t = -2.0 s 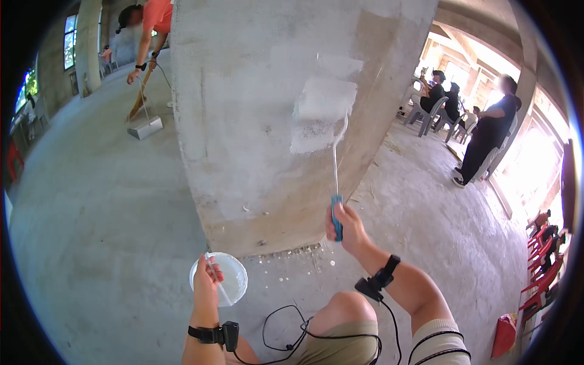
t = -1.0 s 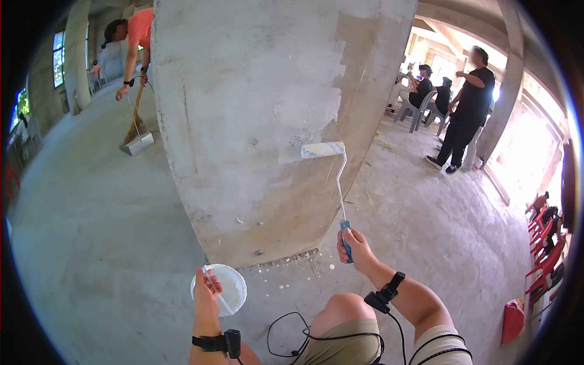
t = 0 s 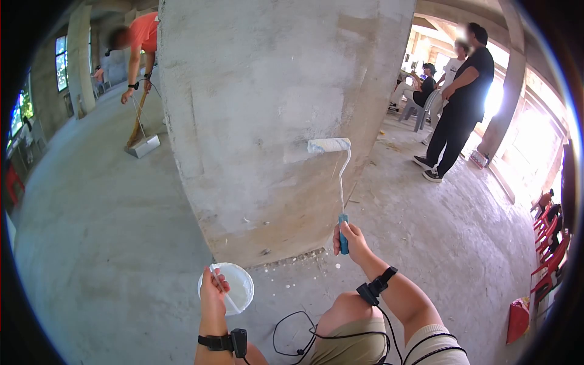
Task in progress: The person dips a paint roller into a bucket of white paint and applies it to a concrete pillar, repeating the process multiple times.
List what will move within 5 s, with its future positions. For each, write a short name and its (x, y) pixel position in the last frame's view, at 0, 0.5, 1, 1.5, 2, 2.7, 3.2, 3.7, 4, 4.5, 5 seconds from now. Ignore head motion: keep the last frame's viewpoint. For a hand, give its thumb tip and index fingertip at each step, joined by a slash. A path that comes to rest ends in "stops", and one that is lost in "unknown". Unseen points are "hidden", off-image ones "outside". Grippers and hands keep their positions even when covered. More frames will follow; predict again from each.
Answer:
paint roller with blue handle: (341, 184) (365, 108) (353, 159) (362, 137) (355, 146) (378, 123) (359, 182) (364, 144) (365, 203) (272, 249) (253, 284)
right hand: (343, 220)/(338, 233) (364, 145)/(354, 164) (351, 193)/(347, 206) (363, 171)/(357, 189) (353, 180)/(350, 192) (375, 155)/(366, 172) (362, 212)/(359, 225) (361, 178)/(356, 196) (374, 234)/(374, 242) (317, 257)/(319, 249) (271, 284)/(278, 279)

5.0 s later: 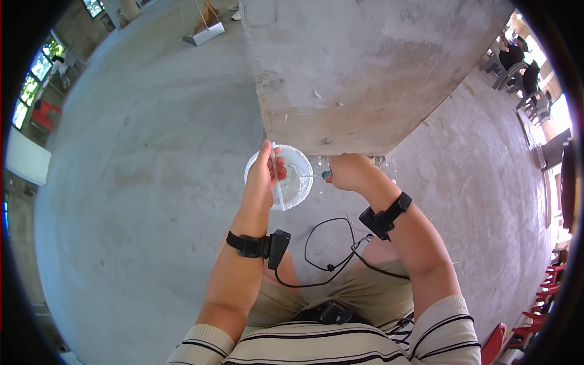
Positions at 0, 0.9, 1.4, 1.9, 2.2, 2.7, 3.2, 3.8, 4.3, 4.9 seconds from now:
paint roller with blue handle: (310, 176) (311, 170) (308, 159) (312, 156) (311, 162) (312, 166) (315, 167) (311, 156) (308, 158) (314, 148)
left hand: (266, 142)/(281, 152) (262, 144)/(278, 153) (258, 144)/(274, 152) (255, 145)/(273, 152) stops
right hand: (332, 181)/(341, 177) (339, 179)/(344, 173) (345, 170)/(344, 160) (349, 168)/(351, 161) (351, 165)/(351, 162) (351, 171)/(347, 160) (356, 167)/(351, 157) (357, 160)/(355, 159) (352, 161)/(353, 161) (356, 156)/(358, 152)

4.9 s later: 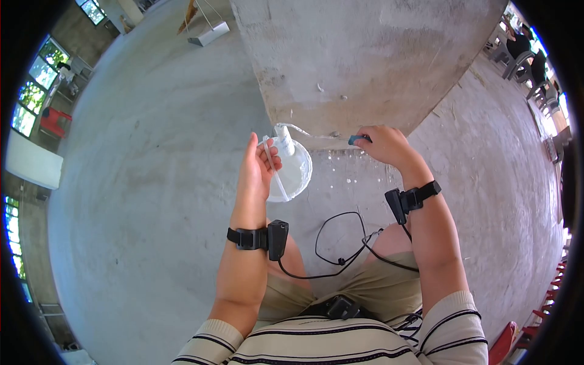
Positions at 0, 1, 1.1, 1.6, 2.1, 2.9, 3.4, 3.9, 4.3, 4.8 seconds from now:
paint roller with blue handle: (316, 137) (318, 138) (318, 141) (317, 126) (318, 135) (478, 66) (486, 54) (480, 63) (490, 40) (471, 32)
right hand: (360, 143)/(362, 140) (364, 141)/(365, 140) (361, 143)/(363, 140) (362, 136)/(365, 133) (364, 139)/(366, 138) (482, 109)/(468, 105) (488, 91)/(475, 93) (483, 96)/(469, 105) (495, 77)/(483, 86) (474, 69)/(458, 78)

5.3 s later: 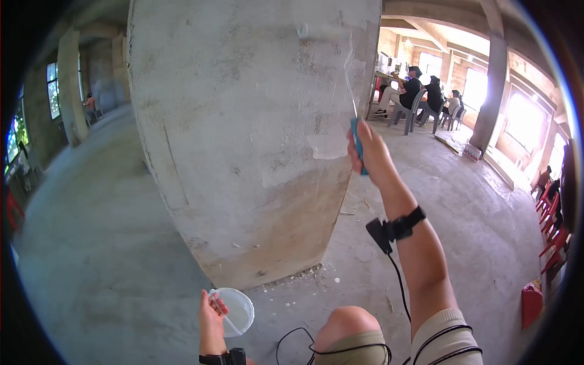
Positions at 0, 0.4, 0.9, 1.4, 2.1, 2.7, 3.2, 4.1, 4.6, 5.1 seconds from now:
paint roller with blue handle: (349, 89) (328, 175) (346, 72) (341, 136) (333, 166) (332, 146) (345, 70) (338, 134) stops
small white paint bucket: (229, 312) (227, 312) (226, 313) (225, 312) (235, 318) (237, 318) (236, 318) (236, 327) (236, 327) (234, 317)
left hand: (201, 291)/(216, 295) (200, 292)/(216, 296) (201, 292)/(215, 296) (200, 292)/(213, 296) (231, 300)/(237, 310) (238, 305)/(238, 315) (238, 305)/(231, 309) unknown
right hand: (360, 126)/(350, 143) (335, 207)/(328, 217) (355, 111)/(343, 128) (348, 180)/(343, 172) (335, 197)/(340, 173) (333, 195)/(338, 171) (346, 119)/(350, 100) (343, 181)/(343, 160) stops

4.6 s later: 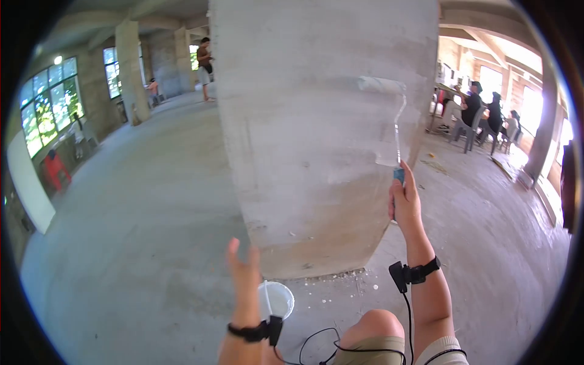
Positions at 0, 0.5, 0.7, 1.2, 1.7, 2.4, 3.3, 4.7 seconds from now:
paint roller with blue handle: (397, 139) (396, 139) (394, 147) (405, 100) (393, 144) (379, 194) (392, 181) (417, 164)
small white paint bucket: (272, 302) (270, 301) (270, 301) (283, 298) (283, 298) (278, 289) (281, 291) (286, 297)
left hand: (255, 268)/(241, 254) (278, 296)/(269, 296) (271, 287)/(271, 292) (280, 278)/(281, 283) (283, 281)/(283, 285) (278, 276)/(280, 280) (279, 278)/(280, 281) (282, 281)/(282, 284)
right hand: (395, 182)/(400, 163) (396, 182)/(399, 163) (393, 190)/(398, 171) (406, 145)/(408, 128) (392, 183)/(396, 165) (379, 233)/(384, 218) (392, 225)/(396, 211) (414, 200)/(413, 195)

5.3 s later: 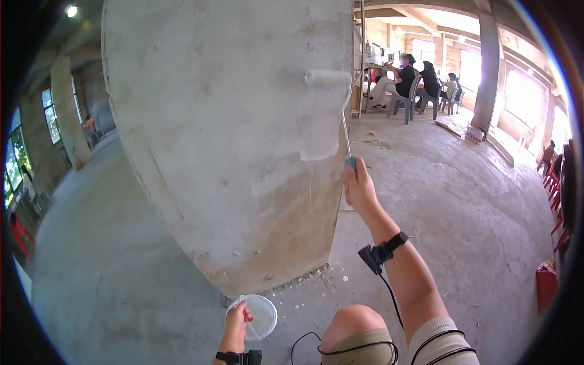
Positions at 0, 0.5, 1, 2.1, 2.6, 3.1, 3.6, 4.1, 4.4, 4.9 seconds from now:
paint roller with blue handle: (346, 130) (348, 152) (346, 132) (344, 158) (366, 173) (370, 112) (376, 96) (365, 115) (366, 156) (363, 43)
right hand: (347, 169)/(349, 165) (353, 189)/(352, 182) (349, 171)/(351, 167) (348, 197)/(349, 193) (374, 206)/(372, 201) (376, 149)/(373, 148) (383, 128)/(381, 131) (373, 152)/(367, 150) (378, 192)/(374, 188) (379, 78)/(372, 84)

